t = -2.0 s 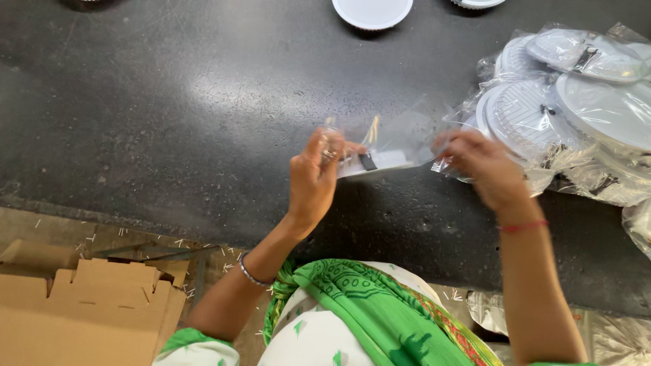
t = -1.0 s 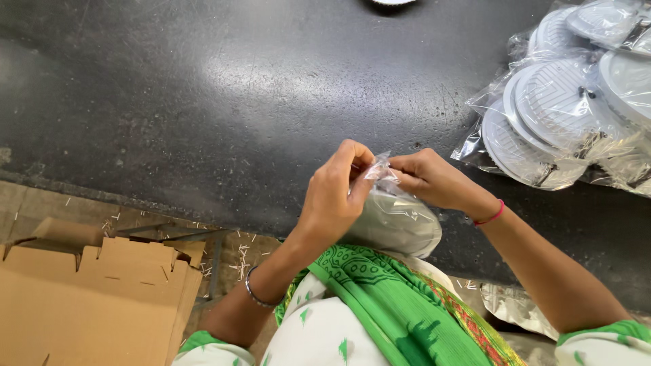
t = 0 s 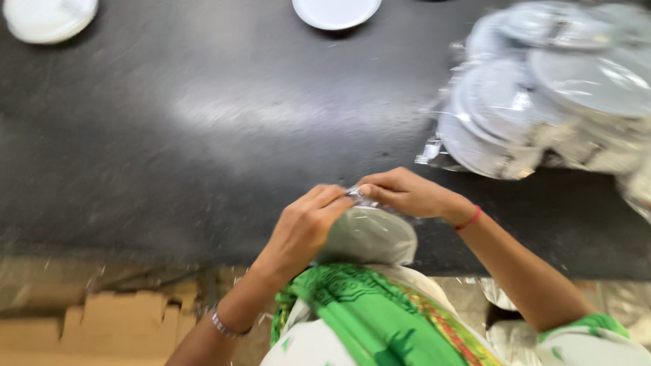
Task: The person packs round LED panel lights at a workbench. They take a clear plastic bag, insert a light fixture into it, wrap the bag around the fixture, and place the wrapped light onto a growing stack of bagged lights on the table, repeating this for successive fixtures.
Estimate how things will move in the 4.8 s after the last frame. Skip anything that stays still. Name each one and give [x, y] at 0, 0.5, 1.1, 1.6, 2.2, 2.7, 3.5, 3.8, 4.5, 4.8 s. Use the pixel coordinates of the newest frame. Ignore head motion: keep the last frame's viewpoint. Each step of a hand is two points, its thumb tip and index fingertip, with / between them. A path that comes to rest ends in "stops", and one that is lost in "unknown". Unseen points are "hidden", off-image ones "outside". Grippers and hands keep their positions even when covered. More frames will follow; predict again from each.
round LED light in clear bag: [371, 234] [430, 231] [530, 203] [565, 210] stops
left hand: [335, 215]/[349, 201] [341, 182]/[345, 166] [463, 225]/[470, 219] [582, 233]/[596, 232] [575, 188]/[591, 176] [582, 188]/[591, 182] [597, 172]/[603, 173] [601, 194]/[614, 177] [603, 186]/[615, 178] [622, 197]/[631, 185]
right hand: [361, 192]/[353, 198] [478, 217]/[463, 217] [580, 184]/[585, 180] [648, 218]/[650, 204] [626, 198]/[617, 194] [613, 196]/[626, 185] [636, 187]/[640, 184] [628, 192]/[623, 183] [644, 188]/[649, 189] [648, 188]/outside

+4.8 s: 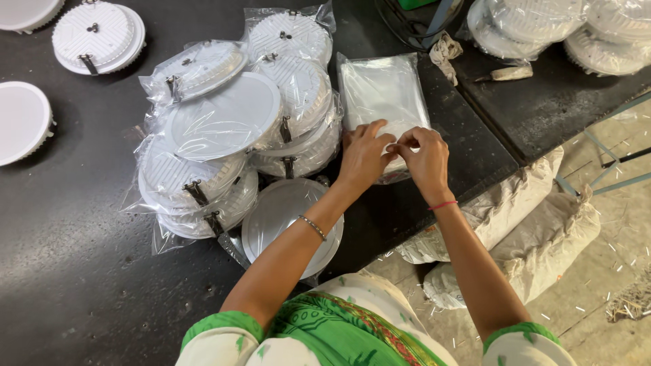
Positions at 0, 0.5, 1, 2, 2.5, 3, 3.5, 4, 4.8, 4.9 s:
clear plastic bag: [384, 117] [389, 116] [437, 159] [356, 244] [168, 331] [62, 365] outside outside [18, 322] [24, 326]
left hand: [393, 156]/[391, 144] [381, 143]/[382, 137] [387, 133]/[389, 132] [320, 207]/[318, 191] [109, 279]/[100, 276] outside outside outside [73, 359]/[46, 328] [91, 356]/[70, 330]
right hand: [395, 144]/[403, 143] [411, 160]/[409, 159] [505, 176]/[501, 181] [320, 206]/[329, 164] [148, 266]/[141, 261] [62, 246]/[51, 246] outside outside [102, 326]/[71, 322] [67, 336]/[28, 317]

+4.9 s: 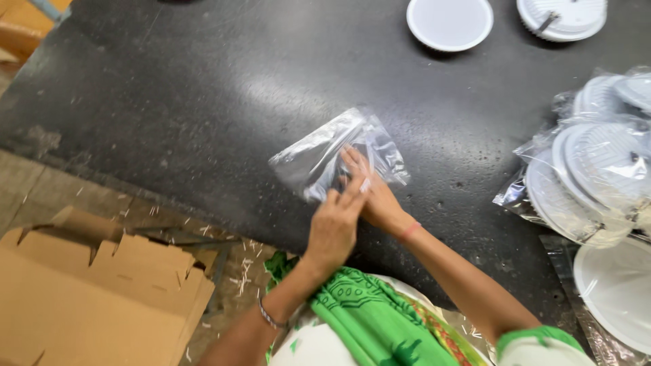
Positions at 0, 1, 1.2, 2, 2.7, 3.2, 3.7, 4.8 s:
clear plastic bag: [338, 155] [302, 151] [301, 145] [311, 152] [321, 134] [335, 164] [337, 183] [416, 193]
round white LED panel light: [450, 19] [449, 20] [453, 17] [419, 207] [380, 183] [378, 193] [351, 186] [408, 222]
left hand: [351, 213]/[365, 186] [325, 194]/[345, 164] [337, 193]/[357, 159] [354, 203]/[377, 162] [366, 208]/[392, 174] [390, 221]/[417, 186] [392, 246]/[426, 211] [363, 178]/[366, 180]
right hand: [340, 183]/[340, 150] [459, 54]/[455, 27] [458, 46]/[456, 27] [470, 187]/[458, 184] [427, 189]/[420, 178] [425, 212]/[419, 192] [407, 195]/[394, 181] [557, 154]/[558, 135]

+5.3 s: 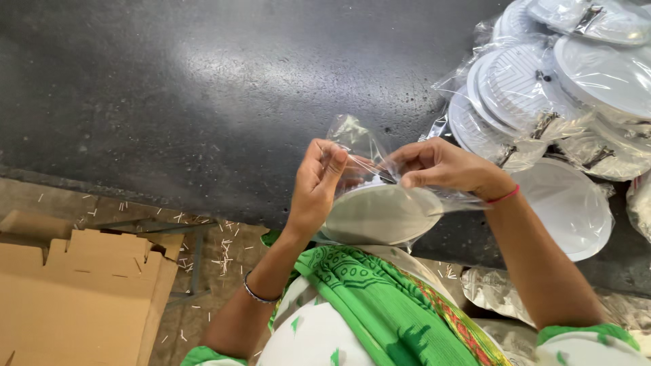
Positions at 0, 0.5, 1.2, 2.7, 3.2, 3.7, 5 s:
clear plastic bag: [378, 188] [379, 188] [386, 202] [390, 204] [403, 209] [391, 207] [532, 213]
round white LED panel light: [380, 211] [380, 210] [381, 211] [389, 214] [402, 218] [389, 217] [531, 213]
left hand: [340, 153]/[344, 157] [339, 128]/[334, 114] [371, 151]/[363, 144] [364, 184]/[377, 172] [384, 197]/[401, 186] [380, 184]/[376, 177] [419, 173]/[422, 166]
right hand: [401, 182]/[388, 173] [404, 180]/[379, 173] [383, 182]/[376, 174] [381, 160]/[373, 173] [379, 168]/[368, 176] [378, 168]/[372, 178] [485, 242]/[490, 219]

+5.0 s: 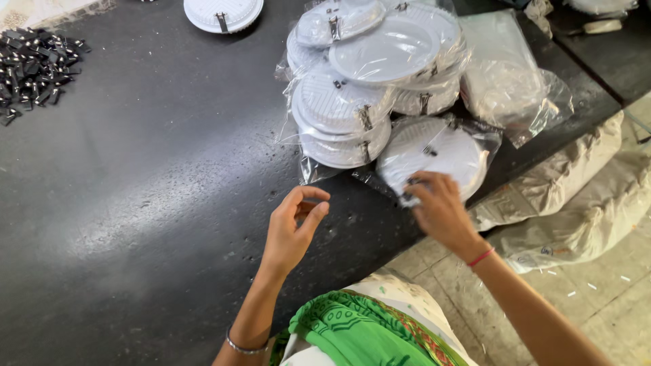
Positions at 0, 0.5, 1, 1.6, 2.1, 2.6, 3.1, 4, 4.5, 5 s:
round LED light in clear bag: [341, 19] [341, 20] [355, 29] [386, 42] [377, 25] [266, 151] [262, 103] stops
round LED light in clear bag: [384, 51] [384, 51] [387, 61] [396, 65] [386, 45] [283, 150] hidden hidden hidden hidden
round white LED panel light: [223, 9] [223, 9] [223, 9] [223, 9] [223, 9] [223, 9] [223, 9] outside outside [170, 88]
round white LED panel light: hidden hidden hidden hidden hidden hidden hidden [238, 6] [259, 1] [182, 93]
left hand: [325, 206]/[324, 197] [311, 8]/[273, 22] [325, 34]/[308, 32] [344, 64]/[322, 35] [323, 68]/[286, 23] [226, 170]/[234, 161] [236, 107]/[219, 120] [172, 254]/[131, 266] [192, 251]/[150, 256] [182, 244]/[137, 253]
right hand: [419, 208]/[407, 189] [427, 172]/[418, 163] [417, 83]/[388, 101] [405, 73]/[386, 85] [415, 67]/[387, 66] [333, 170]/[318, 147] [432, 184]/[412, 181] [243, 28]/[251, 7] [270, 3]/outside [208, 86]/[204, 86]

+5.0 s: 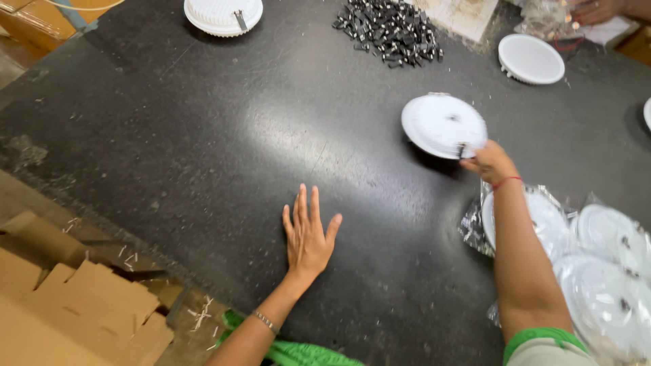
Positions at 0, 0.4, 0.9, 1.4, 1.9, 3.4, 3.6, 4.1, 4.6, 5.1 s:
round white LED panel light: [445, 124] [348, 234] [485, 305] [458, 306] stops
round white LED panel light: [442, 132] [347, 244] [353, 260] stops
left hand: [338, 217]/[312, 188] [330, 259]/[310, 220] [313, 259]/[309, 233] [279, 246]/[281, 231] [429, 275]/[422, 228] outside outside outside outside outside
right hand: [463, 147]/[458, 143] [398, 243]/[393, 229] [540, 354]/[528, 358] [442, 361]/[438, 343] outside outside outside outside outside outside

